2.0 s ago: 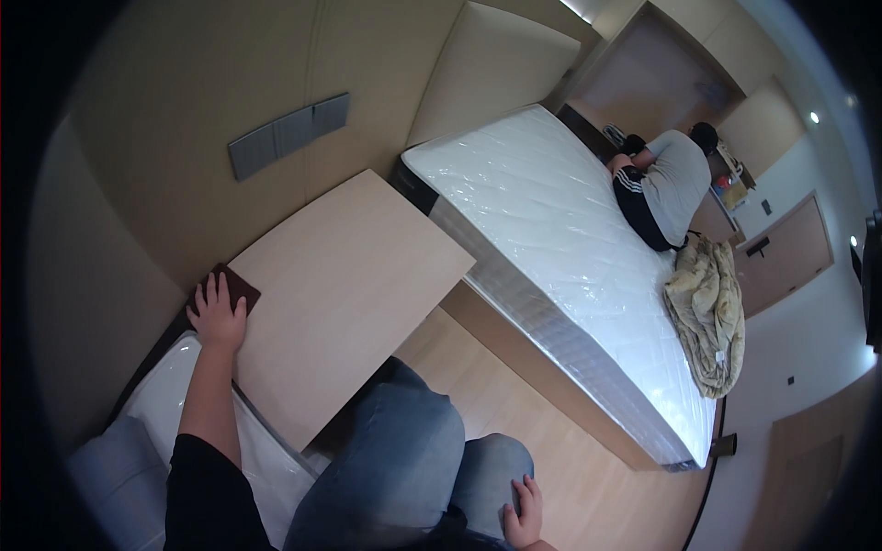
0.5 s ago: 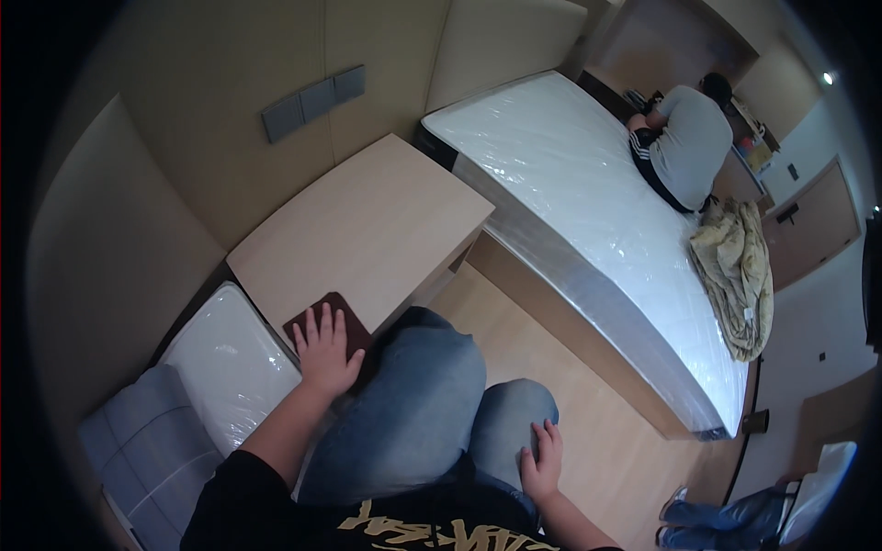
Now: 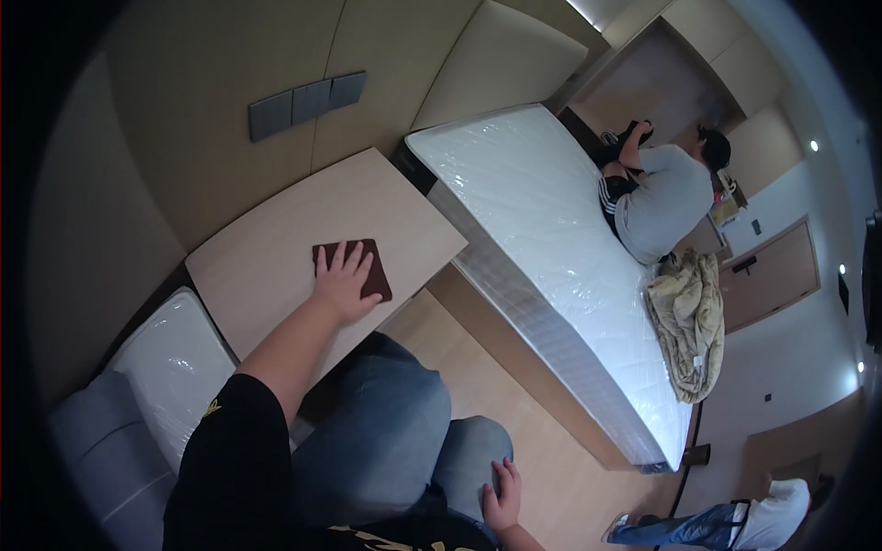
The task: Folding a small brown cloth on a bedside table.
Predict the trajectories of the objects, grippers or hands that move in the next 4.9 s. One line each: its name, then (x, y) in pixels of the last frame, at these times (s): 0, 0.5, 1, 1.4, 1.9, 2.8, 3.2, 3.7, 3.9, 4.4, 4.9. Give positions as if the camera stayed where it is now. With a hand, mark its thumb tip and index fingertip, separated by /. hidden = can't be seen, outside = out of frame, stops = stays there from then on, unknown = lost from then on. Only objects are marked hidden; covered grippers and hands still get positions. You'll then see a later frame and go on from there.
small brown cloth: (351, 271) (244, 241) (248, 307) (285, 367) (275, 347) (248, 280) (262, 239) (245, 278) (273, 353) (359, 304) (311, 215)
left hand: (375, 300)/(364, 254) (260, 257)/(247, 219) (275, 326)/(249, 287) (321, 393)/(293, 348) (298, 369)/(276, 325) (274, 273)/(240, 253) (283, 252)/(268, 216) (263, 292)/(247, 258) (296, 373)/(281, 330) (386, 330)/(377, 289) (338, 231)/(323, 199)

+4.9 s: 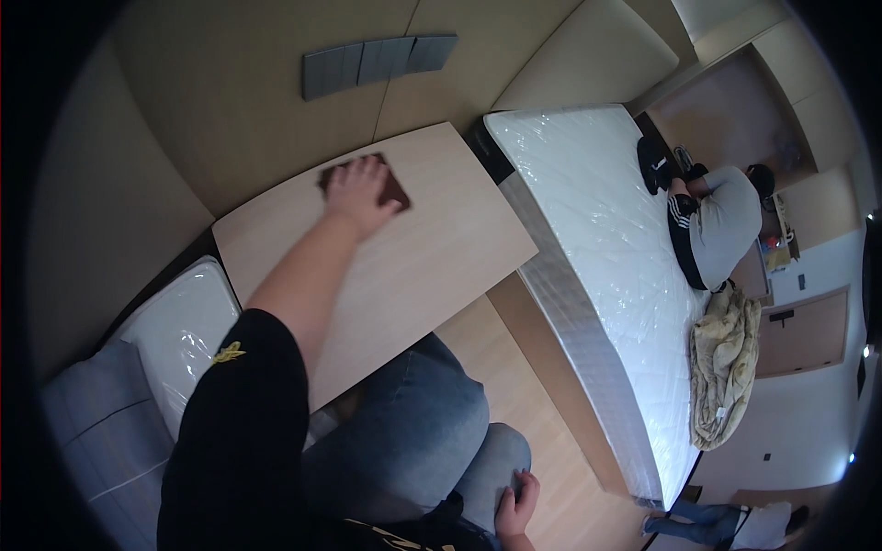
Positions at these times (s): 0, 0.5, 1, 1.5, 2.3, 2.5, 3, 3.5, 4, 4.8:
small brown cloth: (365, 186) (261, 222) (297, 346) (349, 336) (487, 204) (432, 154) (357, 198) (318, 299) (316, 318) (316, 318)
left hand: (394, 209)/(381, 169) (280, 235)/(261, 199) (324, 362)/(305, 318) (379, 363)/(379, 318) (501, 228)/(502, 192) (455, 179)/(448, 144) (377, 217)/(368, 177) (339, 313)/(330, 272) outside (471, 550)/(478, 546)
right hand: (509, 492)/(517, 476) (503, 485)/(513, 472) (501, 488)/(513, 475) (488, 490)/(502, 475) (481, 471)/(492, 451) (485, 471)/(493, 451) (480, 464)/(490, 448) (478, 468)/(483, 455) outside outside/(420, 550)

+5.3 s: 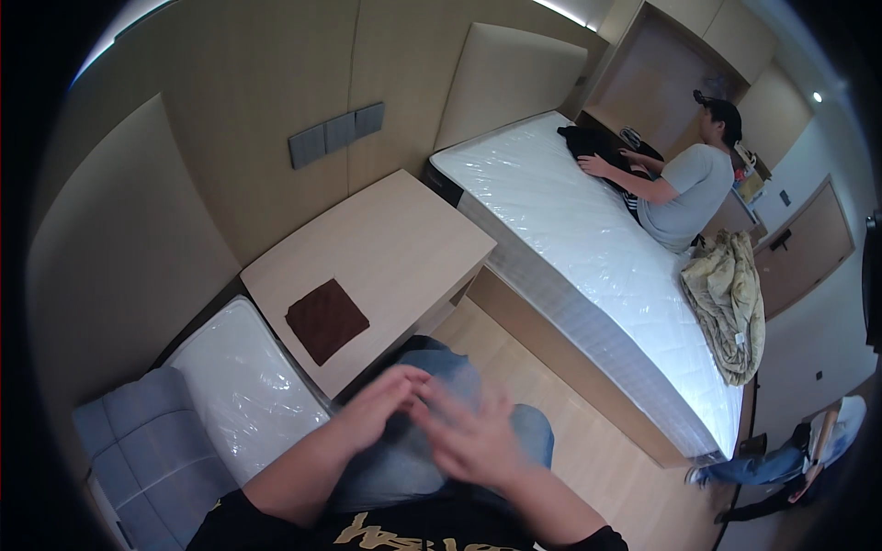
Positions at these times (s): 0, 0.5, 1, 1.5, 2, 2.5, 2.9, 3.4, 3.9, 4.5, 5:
small brown cloth: (327, 321) (327, 321) (326, 315) (308, 307) (275, 276) (310, 340) (321, 358) (281, 283) (286, 303) (337, 361) (336, 282)
left hand: (410, 386)/(424, 380) (378, 378)/(389, 359) (355, 327)/(342, 294) (338, 309)/(310, 275) (299, 275)/(281, 256) (341, 346)/(321, 315) (355, 368)/(334, 333) (308, 283)/(290, 258) (315, 311)/(298, 281) (372, 381)/(365, 345) (362, 293)/(358, 263)
right hand: (438, 437)/(428, 407) (426, 442)/(408, 411) (439, 440)/(424, 411) (449, 435)/(437, 413) (448, 430)/(437, 407) (448, 429)/(435, 405) (447, 432)/(435, 408) (443, 434)/(429, 408) (448, 434)/(435, 406) (536, 427)/(545, 407) (539, 438)/(548, 423)

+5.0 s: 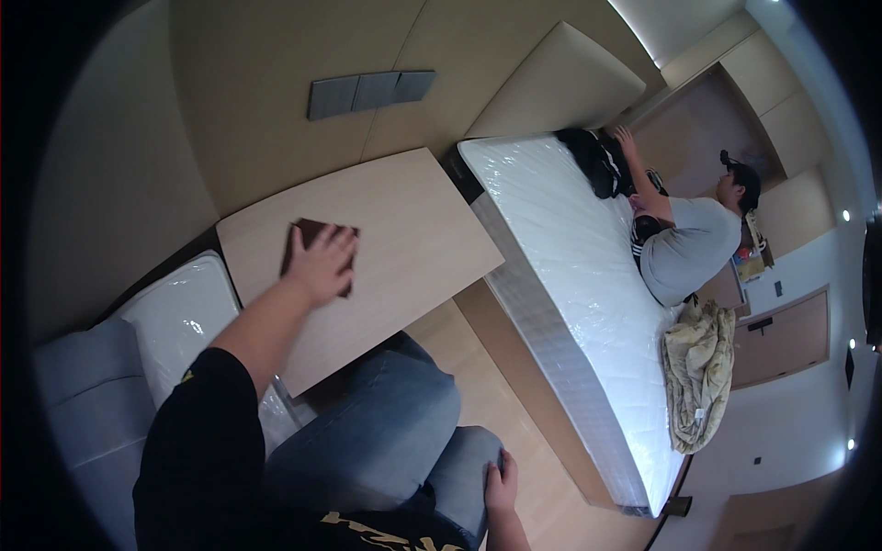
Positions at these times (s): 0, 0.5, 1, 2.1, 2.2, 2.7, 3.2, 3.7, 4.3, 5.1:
small brown cloth: (321, 258) (298, 216) (320, 328) (461, 226) (442, 204) (348, 193) (297, 298) (310, 289) (326, 235) (326, 235)
left hand: (347, 276)/(351, 240) (327, 218)/(316, 190) (350, 346)/(355, 307) (479, 255)/(484, 226) (460, 230)/(463, 201) (365, 209)/(360, 178) (327, 308)/(320, 267) (336, 313)/(332, 266) (374, 380)/(362, 367) (459, 451)/(452, 462)
right hand: (490, 465)/(502, 451) (497, 469)/(507, 456) (495, 467)/(504, 455) (485, 462)/(494, 452) (484, 460)/(493, 450) (483, 452)/(492, 444) (485, 450)/(495, 442) (443, 449)/(457, 433) (468, 414)/(463, 417) (551, 22)/outside

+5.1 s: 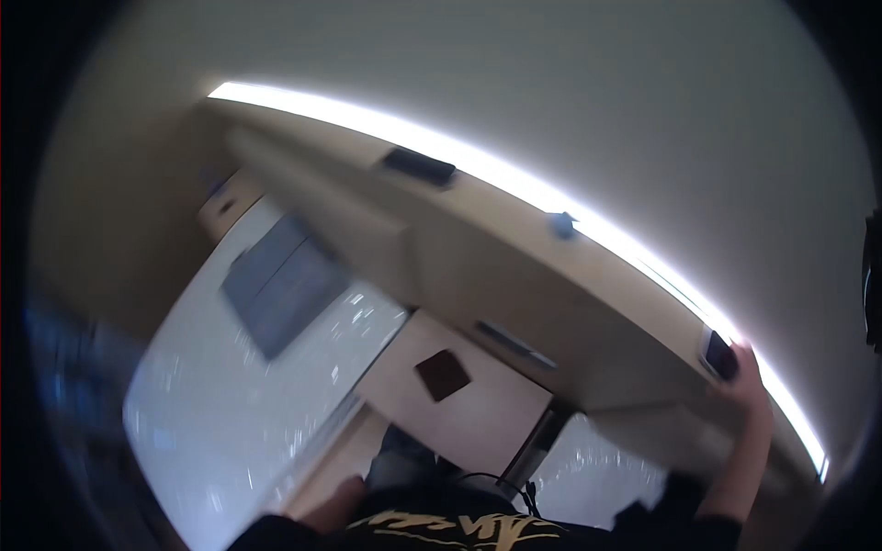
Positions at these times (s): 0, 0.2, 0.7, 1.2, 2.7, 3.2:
black smartphone with a light rim: (719, 355) (698, 341) hidden hidden hidden (231, 433)
left hand: (353, 495)/(347, 494) (385, 513)/(378, 515) (445, 522)/(437, 506) outside/(399, 548) (226, 482)/(231, 475) (253, 511)/(250, 510)
right hand: (692, 377)/(710, 324) (665, 377)/(673, 339) (485, 487)/(465, 473) (414, 534)/(417, 530) (246, 472)/(253, 485) (223, 424)/(227, 438)

